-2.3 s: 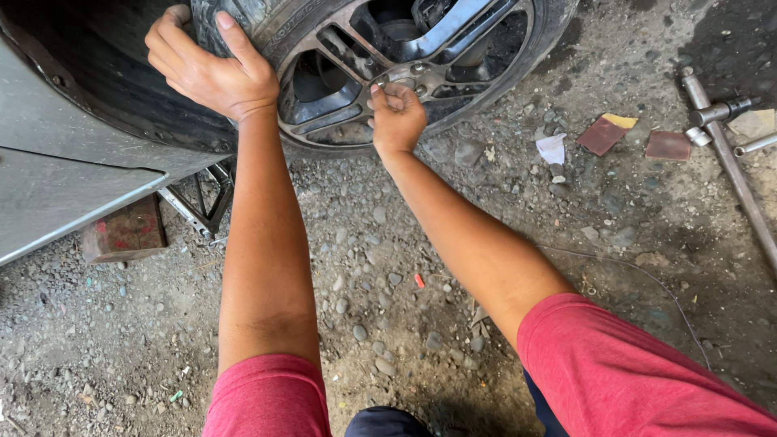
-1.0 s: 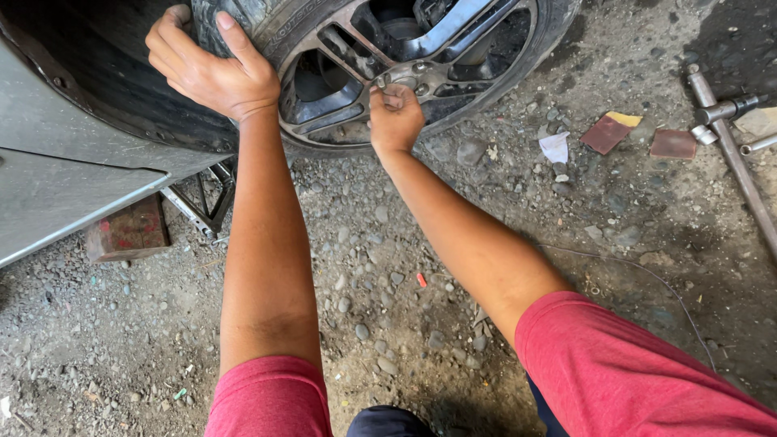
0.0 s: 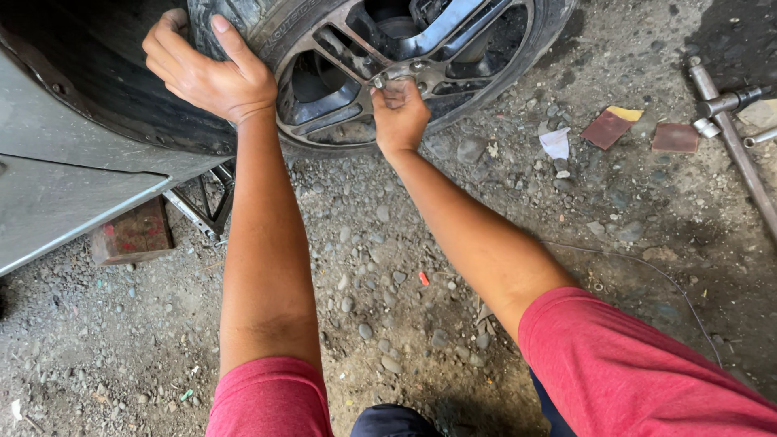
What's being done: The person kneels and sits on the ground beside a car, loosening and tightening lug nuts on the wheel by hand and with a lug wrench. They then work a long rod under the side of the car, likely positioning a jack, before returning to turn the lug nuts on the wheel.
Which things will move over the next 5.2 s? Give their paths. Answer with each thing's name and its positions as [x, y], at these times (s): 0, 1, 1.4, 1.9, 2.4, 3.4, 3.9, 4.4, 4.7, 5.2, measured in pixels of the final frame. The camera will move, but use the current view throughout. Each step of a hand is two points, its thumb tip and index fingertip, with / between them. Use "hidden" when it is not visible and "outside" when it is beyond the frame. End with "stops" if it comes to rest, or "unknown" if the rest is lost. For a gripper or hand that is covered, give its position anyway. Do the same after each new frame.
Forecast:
right hand: [373, 81]/[383, 81] [381, 70]/[374, 85] [385, 72]/[368, 87] [379, 75]/[372, 88] [388, 78]/[363, 87] [381, 77]/[372, 89] [392, 79]/[368, 95] [380, 82]/[375, 92] [383, 78]/[375, 94] [391, 80]/[370, 93]

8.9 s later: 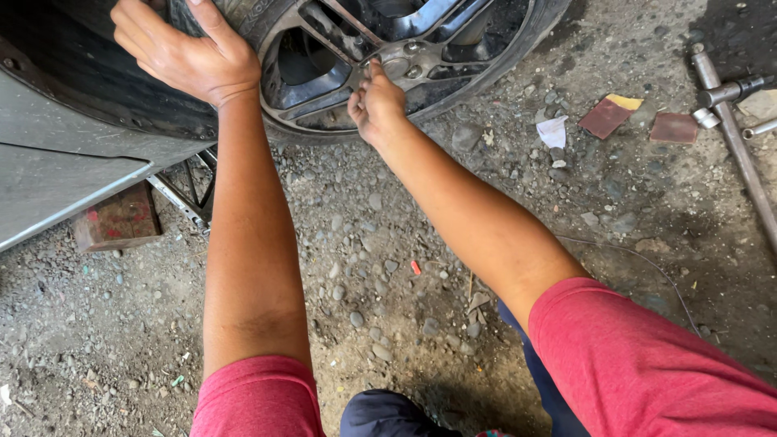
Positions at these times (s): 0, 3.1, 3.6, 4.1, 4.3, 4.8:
car wheel with tire: [397, 50] hidden [410, 23] [434, 19] stops

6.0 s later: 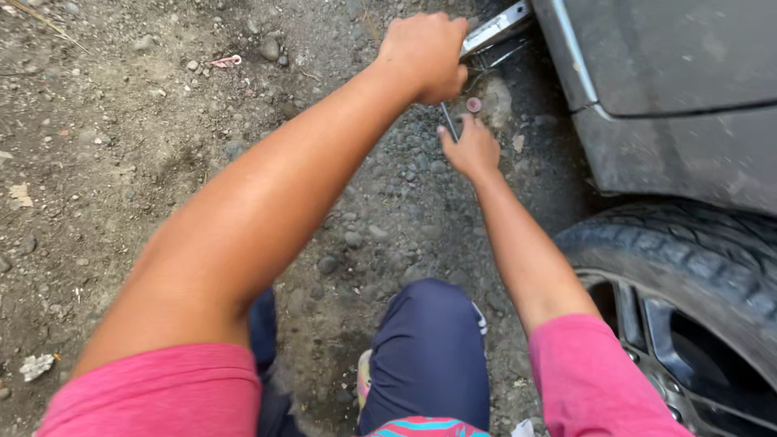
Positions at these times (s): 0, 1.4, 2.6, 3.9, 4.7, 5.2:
thin metal jack rod: [448, 120] [435, 118] [420, 79] hidden [431, 103] [427, 95]
left hand: [456, 70]/[450, 40] [426, 28]/[430, 67] outside/[428, 1] outside/[496, 6] [505, 184]/[492, 160] [472, 110]/[466, 118]
right hand: [440, 128]/[462, 120] [462, 134]/[461, 153] [444, 119]/[438, 129] [449, 16]/outside [485, 151]/[467, 143] [462, 128]/[462, 135]

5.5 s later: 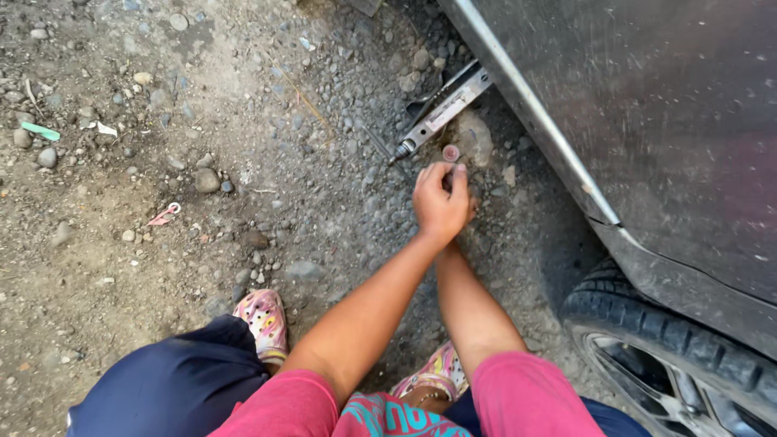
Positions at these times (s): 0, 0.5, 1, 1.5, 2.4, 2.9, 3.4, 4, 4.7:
thin metal jack rod: [395, 158] [402, 174] [407, 181] [348, 115] [403, 150] [424, 195] [418, 217] [411, 181] [401, 180]
left hand: [461, 166]/[455, 175] [374, 113]/[361, 127] [346, 95]/[358, 113] [287, 22]/[311, 53] [335, 90]/[402, 75] [498, 183]/[477, 197] [376, 122]/[377, 142] [349, 95]/[377, 115] [366, 75]/[370, 112]
right hand: [458, 168]/[449, 170] [438, 176]/[434, 189] [472, 193]/[473, 201] [448, 155]/[444, 162] [384, 141]/[380, 131] [516, 233]/[489, 250] [442, 196]/[433, 216] [443, 180]/[453, 199] [457, 164]/[484, 161]

